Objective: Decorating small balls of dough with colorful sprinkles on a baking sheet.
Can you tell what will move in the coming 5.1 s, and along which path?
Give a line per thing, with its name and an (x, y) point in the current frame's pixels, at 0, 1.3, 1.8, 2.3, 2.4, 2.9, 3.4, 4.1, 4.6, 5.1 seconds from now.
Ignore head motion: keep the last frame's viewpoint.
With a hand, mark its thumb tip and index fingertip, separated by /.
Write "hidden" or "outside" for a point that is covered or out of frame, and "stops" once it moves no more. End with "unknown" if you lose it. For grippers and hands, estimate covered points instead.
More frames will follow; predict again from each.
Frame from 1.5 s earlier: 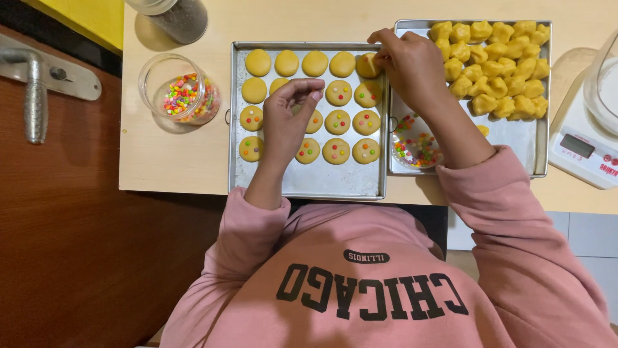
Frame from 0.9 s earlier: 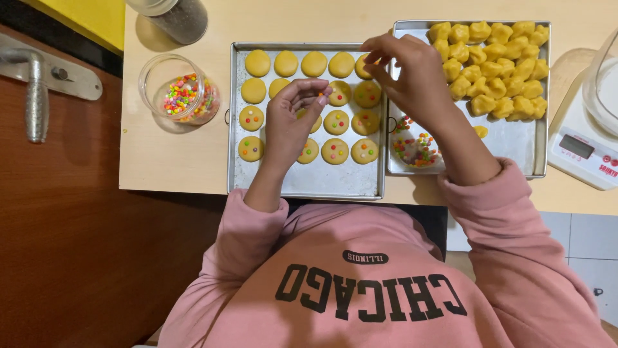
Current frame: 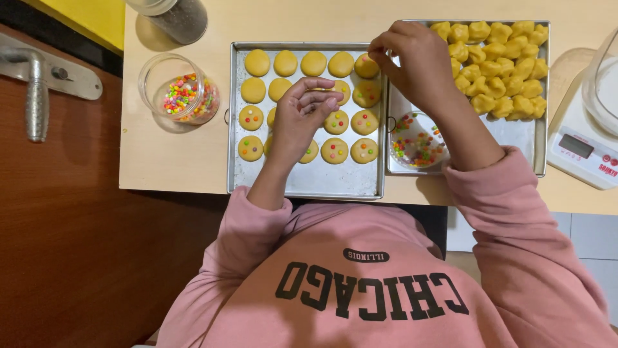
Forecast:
purple candy sprinkle: (370, 52) (369, 69) stops
red candy sprinkle: hidden hidden hidden hidden hidden hidden (403, 137) (355, 59) hidden hidden
orange candy sprinkle: hidden hidden hidden (420, 133) (420, 132) (417, 129) (350, 99) (326, 59) stops
left hand: (337, 100)/(333, 89) (337, 102)/(339, 92) (414, 139)/(428, 125) (417, 136)/(429, 117) (418, 135)/(429, 116) (416, 132)/(425, 114) (349, 104)/(355, 89) (330, 61)/(331, 52) (327, 58)/(324, 56) (324, 62)/(330, 55)
right hand: (372, 53)/(373, 54) (378, 67)/(376, 63) (439, 114)/(434, 105) (425, 142)/(426, 133) (426, 138)/(426, 131) (431, 144)/(432, 136) (414, 145)/(410, 132) (360, 61)/(359, 60) (346, 49)/(347, 51) (354, 57)/(344, 59)

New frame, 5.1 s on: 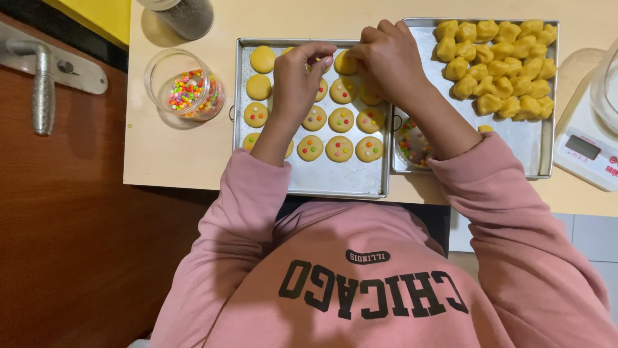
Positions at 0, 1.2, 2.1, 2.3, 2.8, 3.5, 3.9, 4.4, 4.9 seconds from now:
orange candy sprinkle: (332, 56) (333, 55) hidden hidden (345, 63) stops
green candy sprinkle: hidden hidden hidden hidden hidden hidden (417, 117) (352, 54) (354, 57)
left hand: (330, 58)/(336, 51) (334, 56)/(336, 39) (321, 53)/(328, 36) (321, 54)/(328, 39) (322, 64)/(337, 57) (326, 66)/(339, 61) (324, 67)/(339, 60) (322, 76)/(343, 65) (322, 76)/(343, 64)
right hand: (360, 55)/(350, 56) (339, 57)/(341, 55) (357, 52)/(358, 66) (356, 56)/(360, 66) (388, 57)/(381, 52) (420, 125)/(415, 127) (425, 116)/(422, 118) (359, 53)/(358, 55) (355, 56)/(357, 58)

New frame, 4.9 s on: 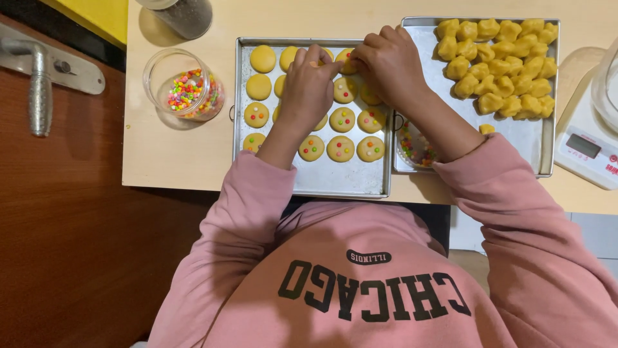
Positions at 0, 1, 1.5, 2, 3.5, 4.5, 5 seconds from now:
purple candy sprinkle: hidden hidden hidden hidden (394, 98) (322, 48) (321, 49)
left hand: (322, 75)/(343, 64) (366, 104)/(385, 92) (404, 147)/(411, 142) (399, 146)/(404, 142) (388, 105)/(392, 102) (300, 59)/(303, 54) (300, 58)/(305, 54)
right hand: (355, 55)/(357, 57) (431, 164)/(425, 141) (433, 144)/(429, 141) (422, 153)/(420, 144) (393, 101)/(389, 102) (332, 47)/(326, 48) (328, 49)/(325, 48)

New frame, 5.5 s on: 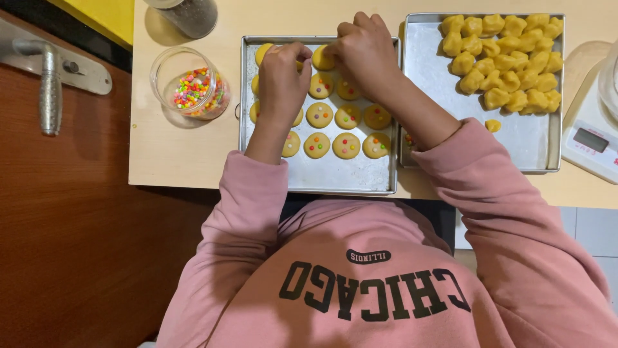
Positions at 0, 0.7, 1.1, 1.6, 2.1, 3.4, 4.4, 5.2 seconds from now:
left hand: (307, 60)/(309, 59) (307, 54)/(317, 55) (312, 59)/(322, 56) (408, 132)/(421, 126) (404, 135)/(416, 132) (416, 123)/(425, 116) (408, 111)/(415, 104) (410, 125)/(420, 118)
right hand: (346, 48)/(336, 61) (440, 63)/(435, 50) (457, 94)/(456, 80) (443, 138)/(439, 129) (435, 146)/(432, 140) (444, 138)/(442, 133) (434, 138)/(430, 135) (449, 123)/(453, 121)

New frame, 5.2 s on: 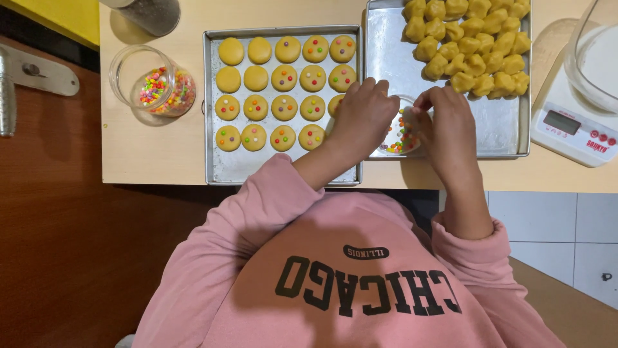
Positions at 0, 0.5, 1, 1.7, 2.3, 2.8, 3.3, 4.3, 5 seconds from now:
orange candy sprinkle: hidden (426, 104) (414, 110) (417, 95) (303, 37) (292, 34) hidden hidden (293, 50)
left hand: (378, 115)/(388, 107) (379, 117)/(385, 111) (382, 115)/(386, 110) (387, 110)/(393, 110) (269, 52)/(283, 55) (280, 50)/(285, 50) (274, 55)/(284, 52) (277, 54)/(287, 51) (267, 60)/(288, 48)
right hand: (415, 111)/(419, 109) (425, 107)/(431, 104) (410, 115)/(416, 103) (415, 101)/(422, 90) (308, 41)/(303, 40) (301, 39)/(294, 39) (306, 43)/(296, 45) (312, 48)/(297, 52) (383, 51)/(378, 48)

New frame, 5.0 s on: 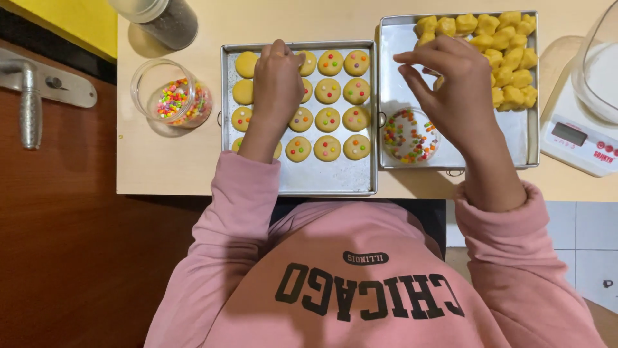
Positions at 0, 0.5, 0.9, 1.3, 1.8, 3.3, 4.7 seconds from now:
pink candy sprinkle: hidden hidden hidden (413, 122) hidden (273, 58) (278, 60)
left hand: (281, 72)/(302, 61) (377, 136)/(393, 124) (387, 145)/(398, 133) (396, 136)/(403, 132) (346, 83)/(346, 92) (270, 57)/(269, 55) (373, 129)/(375, 125)
right hand: (402, 65)/(397, 63) (420, 153)/(412, 132) (418, 137)/(415, 131) (415, 133)/(413, 125) (422, 128)/(418, 130) (421, 132)/(416, 129) (405, 133)/(401, 130)

